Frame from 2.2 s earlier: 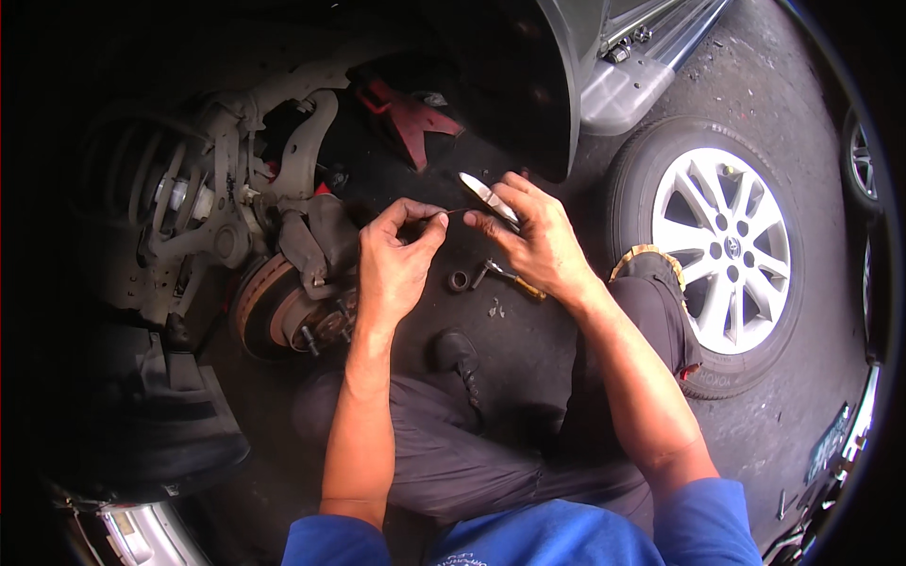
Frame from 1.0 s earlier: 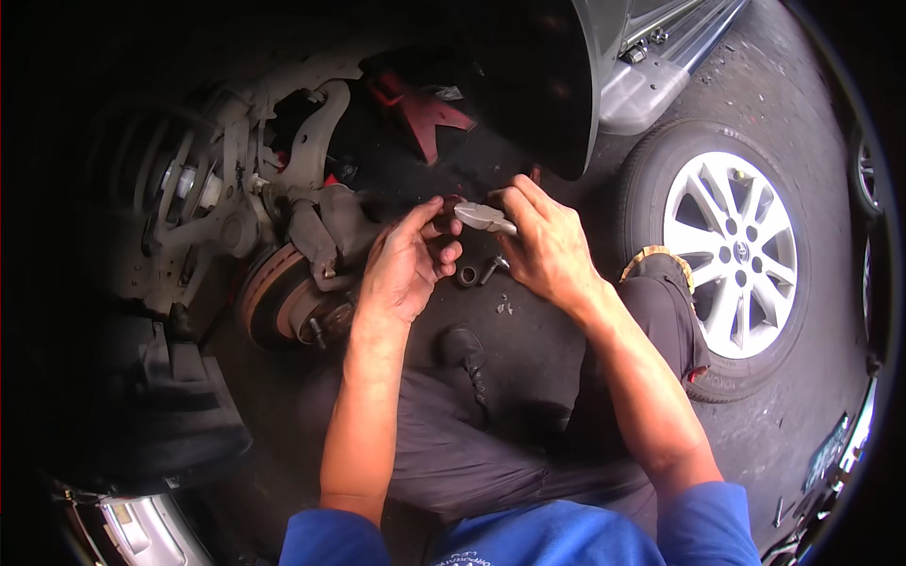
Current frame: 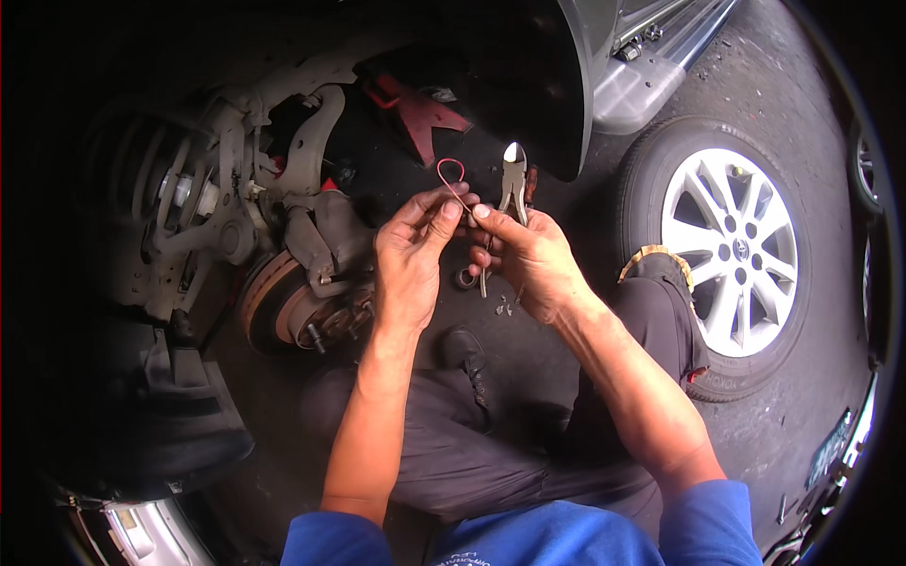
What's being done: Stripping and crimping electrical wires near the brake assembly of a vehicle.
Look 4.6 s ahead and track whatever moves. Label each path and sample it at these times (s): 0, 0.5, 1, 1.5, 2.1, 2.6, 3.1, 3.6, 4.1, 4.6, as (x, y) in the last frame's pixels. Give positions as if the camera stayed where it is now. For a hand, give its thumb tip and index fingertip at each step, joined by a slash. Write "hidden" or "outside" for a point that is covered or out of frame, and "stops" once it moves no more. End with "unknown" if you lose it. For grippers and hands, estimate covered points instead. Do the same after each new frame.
metal cutting pliers: (512, 195) (525, 169) (532, 171) (498, 200) (481, 212) (477, 212) (476, 211) (483, 215) (488, 221) (519, 243)
short thin red wire: (453, 184) (489, 220) (491, 212) (430, 174) (448, 179) (449, 185) (450, 185) (459, 190) (472, 201) (467, 206)
left hand: (448, 201)/(463, 194) (483, 231)/(490, 231) (475, 226)/(471, 211) (420, 203)/(430, 199) (436, 207)/(438, 201) (438, 209)/(438, 204) (438, 209)/(438, 204) (449, 209)/(448, 206) (463, 211)/(462, 212) (465, 210)/(466, 208)
right hand: (478, 206)/(468, 220) (486, 190)/(492, 204) (495, 185)/(506, 213) (495, 216)/(510, 211) (481, 236)/(478, 197) (483, 233)/(476, 185) (482, 232)/(477, 187) (480, 230)/(504, 218) (472, 241)/(504, 239) (530, 269)/(538, 270)

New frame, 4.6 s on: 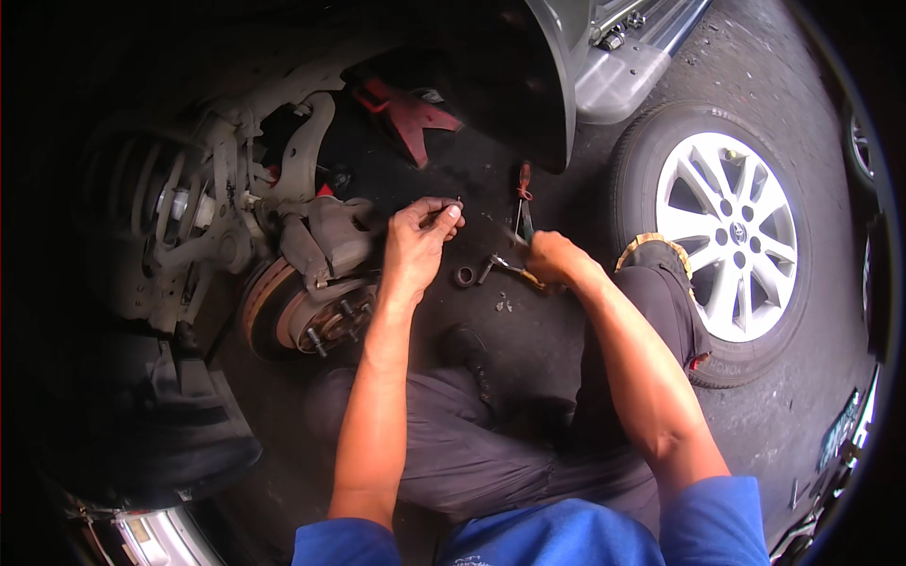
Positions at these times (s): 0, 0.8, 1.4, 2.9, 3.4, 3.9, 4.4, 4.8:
metal cutting pliers: (515, 238) (524, 309) (524, 309) (524, 309) (524, 309) (524, 309) hidden hidden
short thin red wire: (459, 202) (481, 218) (471, 206) (456, 210) (471, 228) (467, 259) (533, 248) (480, 243)
left hand: (457, 206)/(458, 205) (476, 225)/(475, 221) (447, 201)/(469, 221) (449, 223)/(457, 223) (455, 253)/(446, 242) (450, 268)/(446, 261) (264, 212)/(264, 196) (283, 173)/(269, 169)
right hand: (527, 262)/(535, 263) (492, 209)/(501, 204) (489, 196)/(499, 191) (461, 194)/(467, 208) (487, 216)/(483, 235) (479, 255)/(477, 246) (542, 242)/(537, 252) (480, 237)/(478, 246)

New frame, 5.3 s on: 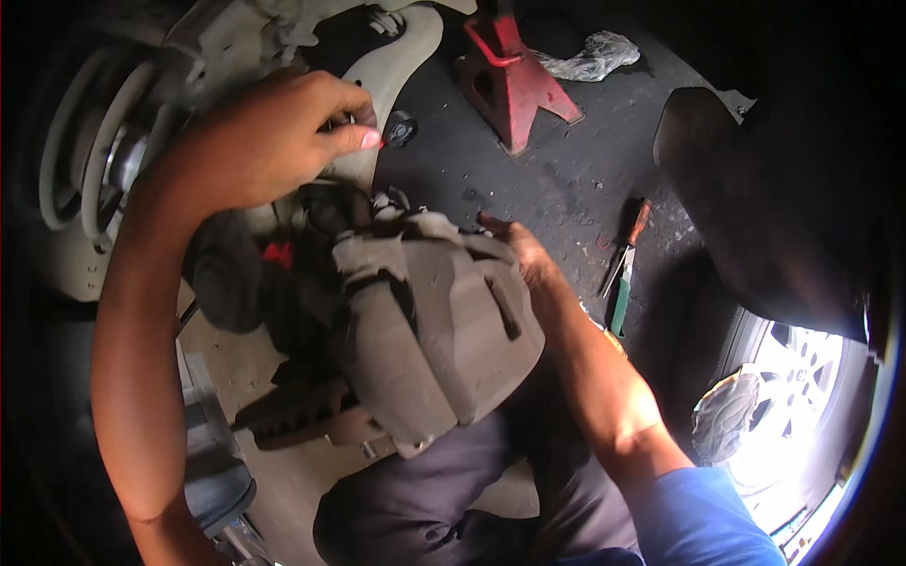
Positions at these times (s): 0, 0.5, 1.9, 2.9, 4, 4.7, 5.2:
short thin red wire: hidden hidden (475, 117) (394, 124) (391, 129) stops
grey sheathed sensor cable: hidden (406, 181) (419, 91) (392, 118) (382, 141) stops
left hand: (365, 141)/(350, 124) (415, 123)/(401, 111) (379, 147)/(376, 133) (380, 136)/(377, 131) (384, 123)/(375, 126) (385, 134)/(373, 131) (382, 137)/(371, 130)
right hand: (479, 212)/(456, 234) (450, 178)/(432, 183) (488, 85)/(474, 92) (399, 119)/(398, 134) (403, 124)/(404, 136) (396, 136)/(393, 126) (397, 138)/(392, 126)

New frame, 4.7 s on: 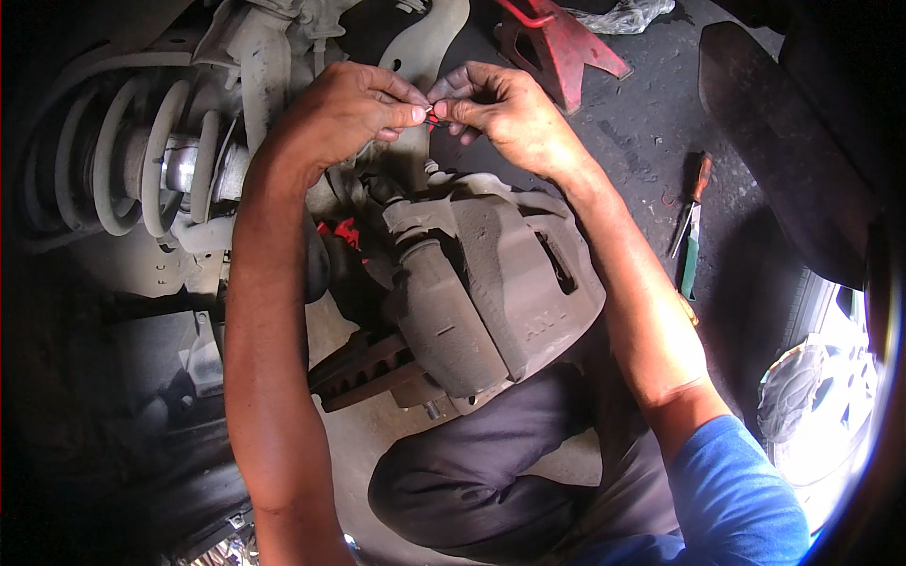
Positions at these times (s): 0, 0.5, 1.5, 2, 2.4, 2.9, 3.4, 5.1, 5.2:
right hand: (438, 110)/(434, 101) (439, 112)/(434, 102) (436, 114)/(430, 100) (436, 112)/(433, 98) (439, 115)/(426, 102) (438, 113)/(429, 103) (440, 112)/(432, 93) (433, 111)/(432, 124) (434, 110)/(432, 123)

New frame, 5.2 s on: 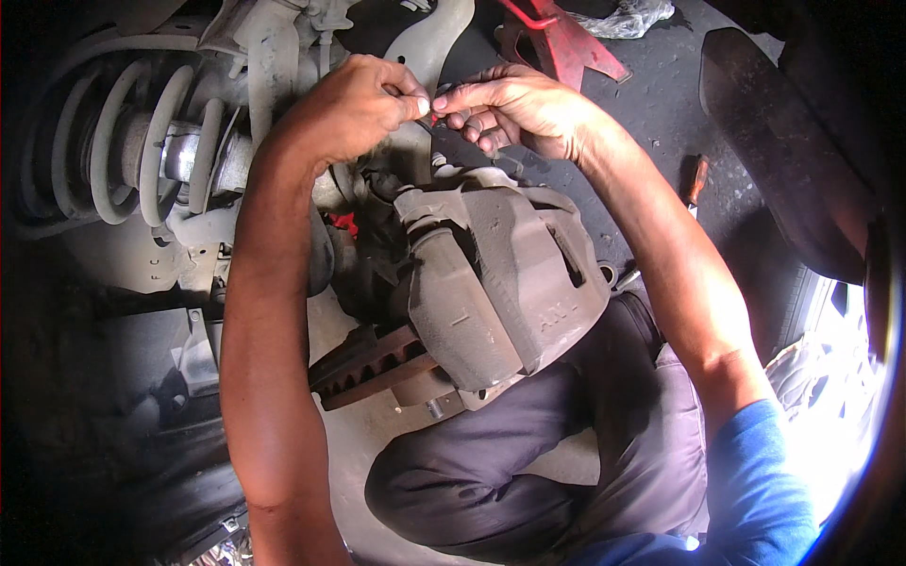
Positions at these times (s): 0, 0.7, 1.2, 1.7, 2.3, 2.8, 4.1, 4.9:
right hand: (439, 105)/(436, 118) (435, 114)/(446, 101) (444, 88)/(435, 115) (435, 91)/(429, 113) (434, 100)/(432, 113) (436, 110)/(435, 103) (436, 96)/(429, 112) (428, 104)/(433, 102)

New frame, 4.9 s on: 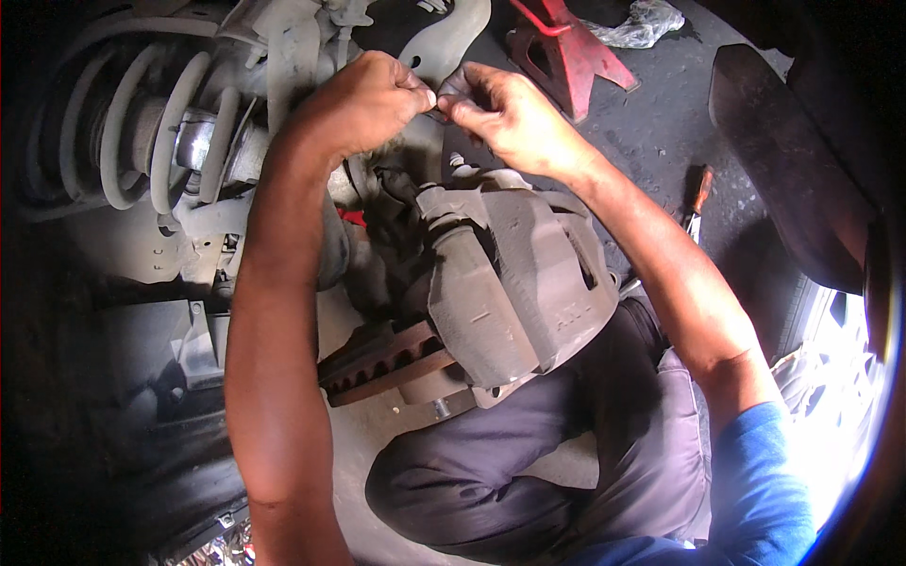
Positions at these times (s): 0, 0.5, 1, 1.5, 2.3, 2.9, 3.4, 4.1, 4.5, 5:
short thin red wire: (437, 102) (447, 113) (446, 110) (441, 105) (442, 110) (443, 114) stops
left hand: (426, 101)/(414, 106) (432, 106)/(425, 90) (433, 101)/(427, 85) (427, 101)/(420, 82) (421, 102)/(411, 89) (428, 112)/(419, 104) stops
right hand: (442, 106)/(445, 105) (452, 99)/(445, 114) (451, 100)/(447, 117) (444, 95)/(446, 109) (449, 115)/(458, 92) (460, 122)/(467, 104) (462, 117)/(470, 94) (454, 112)/(459, 102) (451, 109)/(448, 121) (450, 115)/(448, 123)

